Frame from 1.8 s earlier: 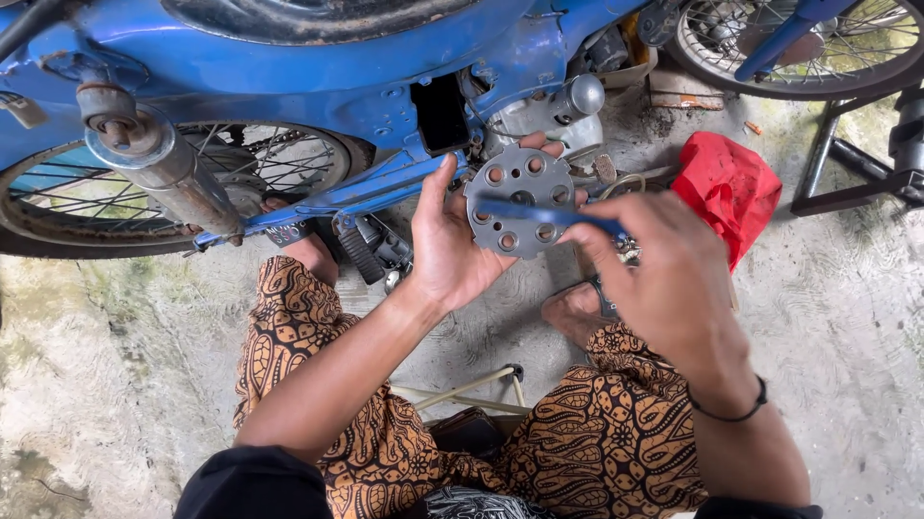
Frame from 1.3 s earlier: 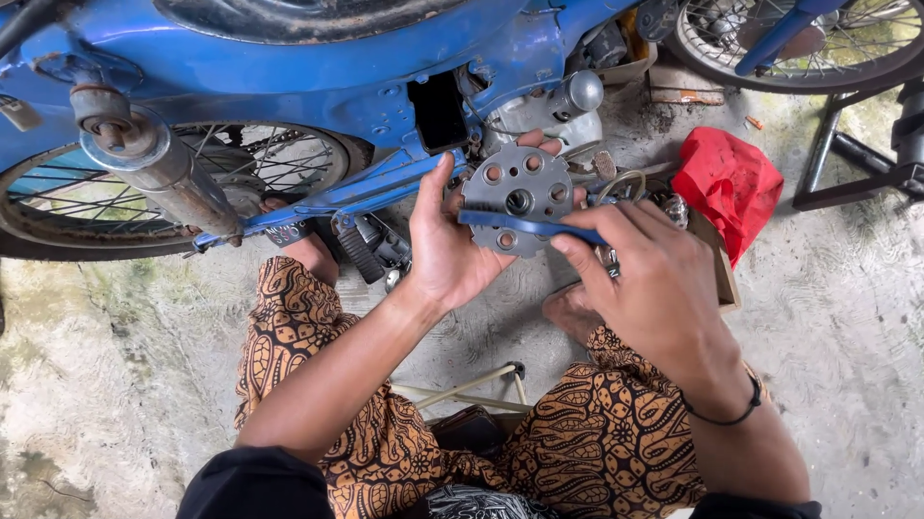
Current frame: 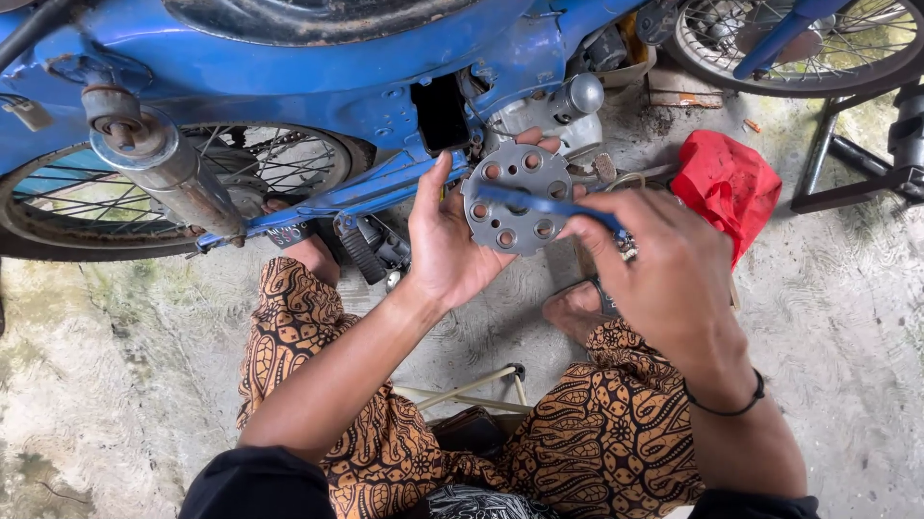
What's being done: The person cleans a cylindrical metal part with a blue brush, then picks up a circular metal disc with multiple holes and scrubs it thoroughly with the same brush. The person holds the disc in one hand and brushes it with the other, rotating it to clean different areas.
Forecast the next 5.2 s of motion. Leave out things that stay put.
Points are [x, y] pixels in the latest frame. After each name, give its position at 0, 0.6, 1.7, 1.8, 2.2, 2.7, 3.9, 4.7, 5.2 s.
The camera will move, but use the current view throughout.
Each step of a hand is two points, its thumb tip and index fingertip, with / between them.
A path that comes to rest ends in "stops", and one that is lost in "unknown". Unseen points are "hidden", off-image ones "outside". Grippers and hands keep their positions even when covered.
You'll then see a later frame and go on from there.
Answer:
right hand: [572, 225]/[586, 207] [580, 217]/[591, 200] [560, 230]/[566, 215] [572, 219]/[577, 202] [568, 220]/[575, 205] [573, 216]/[574, 202] [577, 216]/[579, 199] [568, 224]/[569, 207] [568, 224]/[572, 205]

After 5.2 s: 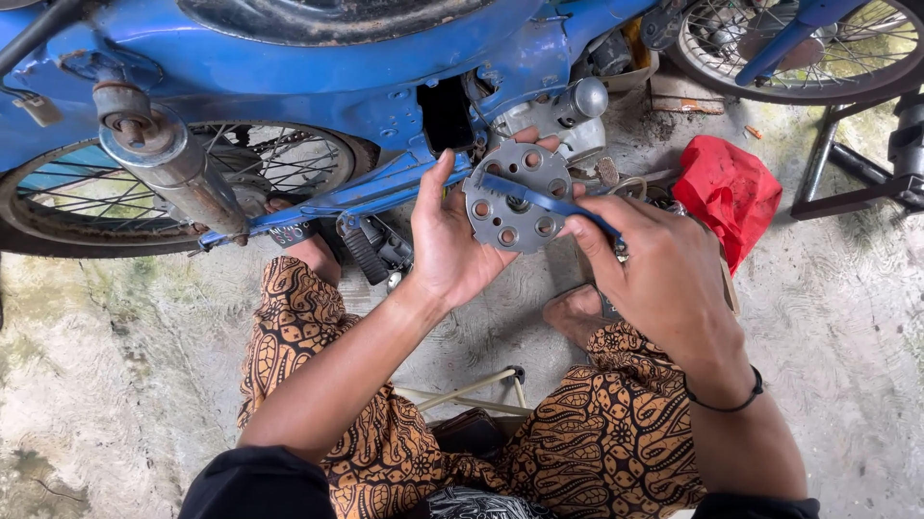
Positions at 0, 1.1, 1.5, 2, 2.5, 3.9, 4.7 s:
blue brush: [575, 211] [555, 231] [558, 224] [562, 221] [564, 222] [584, 212] [606, 213]
right hand: [573, 227]/[576, 208] [554, 240]/[557, 226] [558, 237]/[562, 223] [563, 235]/[568, 222] [563, 237]/[569, 222] [582, 220]/[595, 215] [611, 204]/[631, 219]

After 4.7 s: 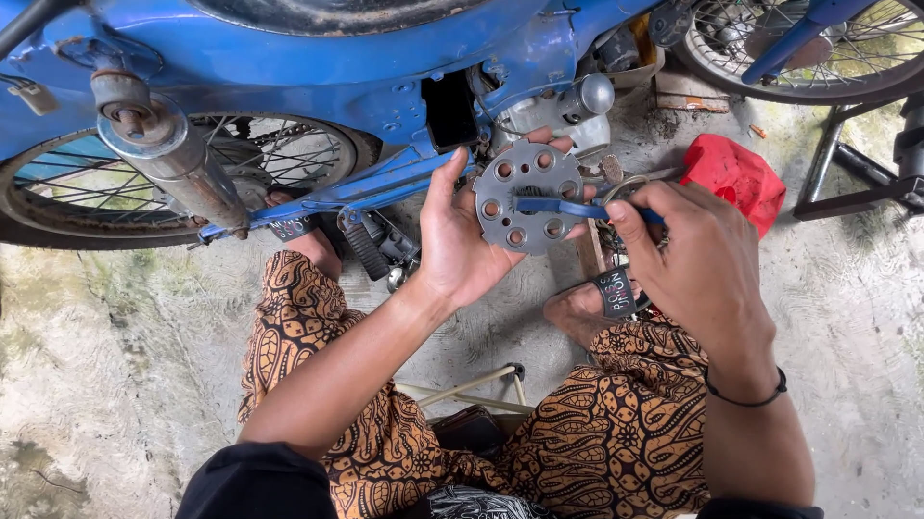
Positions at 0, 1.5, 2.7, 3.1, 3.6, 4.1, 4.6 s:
blue brush: [612, 212] [603, 210] [598, 215] [577, 227] [606, 210] [576, 226] [571, 230]
right hand: [618, 204]/[638, 219] [619, 184]/[637, 228] [609, 189]/[629, 229] [587, 200]/[610, 238] [624, 182]/[650, 223] [582, 197]/[594, 223] [578, 202]/[594, 236]

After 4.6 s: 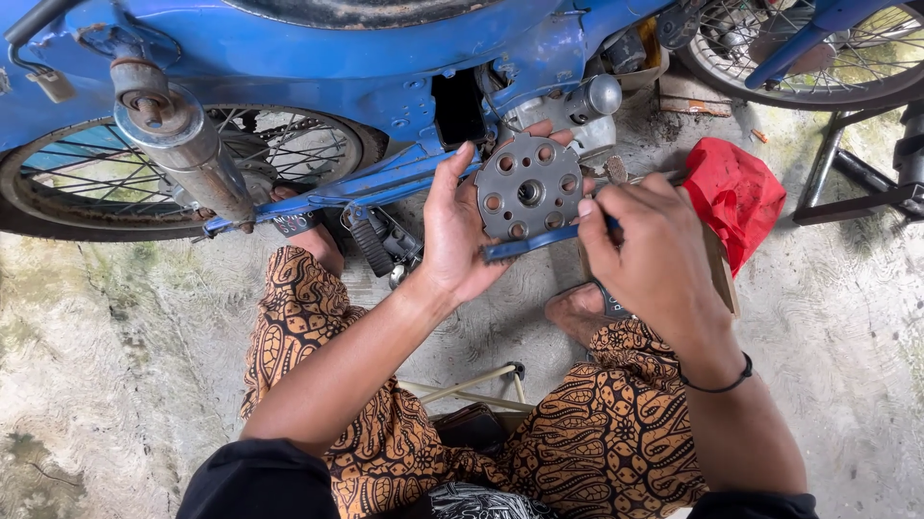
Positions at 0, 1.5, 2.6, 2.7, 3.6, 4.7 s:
round metal disc with holes: [528, 189] [531, 190] [530, 191] [530, 190] [553, 197] [595, 273]
blue brush: [580, 228] [593, 222] [607, 210] [588, 223] [622, 226] [699, 260]
left hand: [473, 144]/[551, 128] [473, 144]/[552, 127] [475, 144]/[550, 128] [475, 144]/[549, 127] [503, 150]/[574, 138] [546, 230]/[616, 212]
right hand: [588, 201]/[603, 235] [599, 195]/[626, 223] [587, 211]/[626, 209] [567, 230]/[605, 216] [609, 233]/[626, 232] [677, 264]/[694, 257]

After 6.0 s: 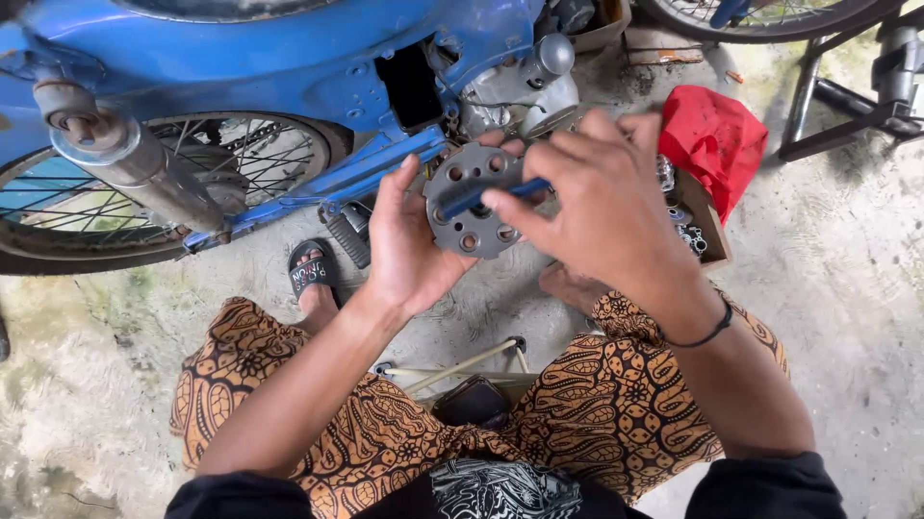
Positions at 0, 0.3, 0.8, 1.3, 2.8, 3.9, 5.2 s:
round metal disc with holes: [481, 200] [494, 183] [494, 171] [483, 178] stops
blue brush: [533, 186] [575, 160] [557, 180] [558, 159] [571, 141] [549, 156] [548, 158]
left hand: [420, 155]/[499, 138] [436, 130]/[515, 122] [433, 122]/[509, 115] [425, 131]/[502, 119] stops
right hand: [488, 191]/[533, 174] [522, 161]/[555, 163] [509, 189]/[542, 183] [501, 175]/[527, 170] [511, 156]/[539, 152] [488, 173]/[512, 161] [490, 174]/[515, 164]

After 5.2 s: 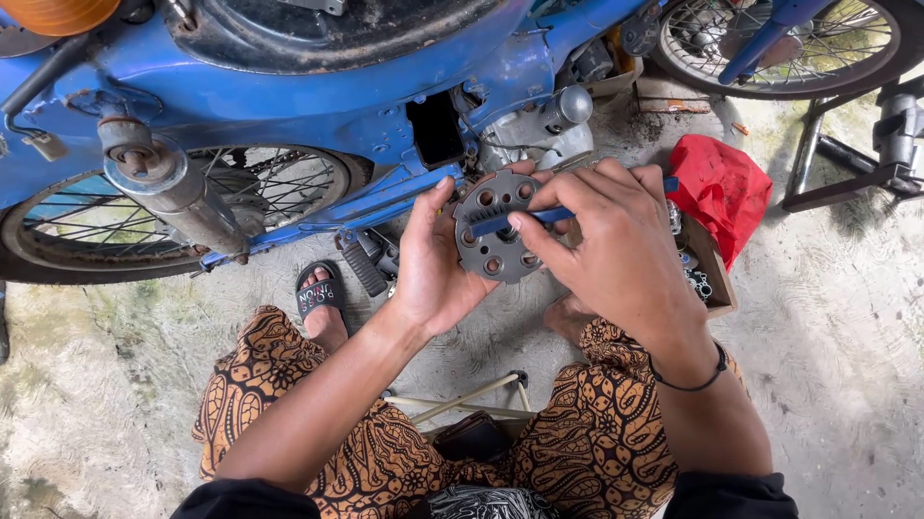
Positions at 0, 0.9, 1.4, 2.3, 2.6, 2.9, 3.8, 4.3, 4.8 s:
blue brush: [573, 211] [562, 207] [570, 199] [578, 192] [545, 217] [586, 180] [580, 184] [572, 183] [571, 190]
right hand: [516, 222]/[541, 214] [505, 221]/[532, 216] [509, 212]/[530, 204] [518, 203]/[542, 193] [492, 219]/[515, 214] [527, 186]/[554, 188] [525, 193]/[550, 191] [521, 191]/[545, 192] [518, 196]/[540, 193]

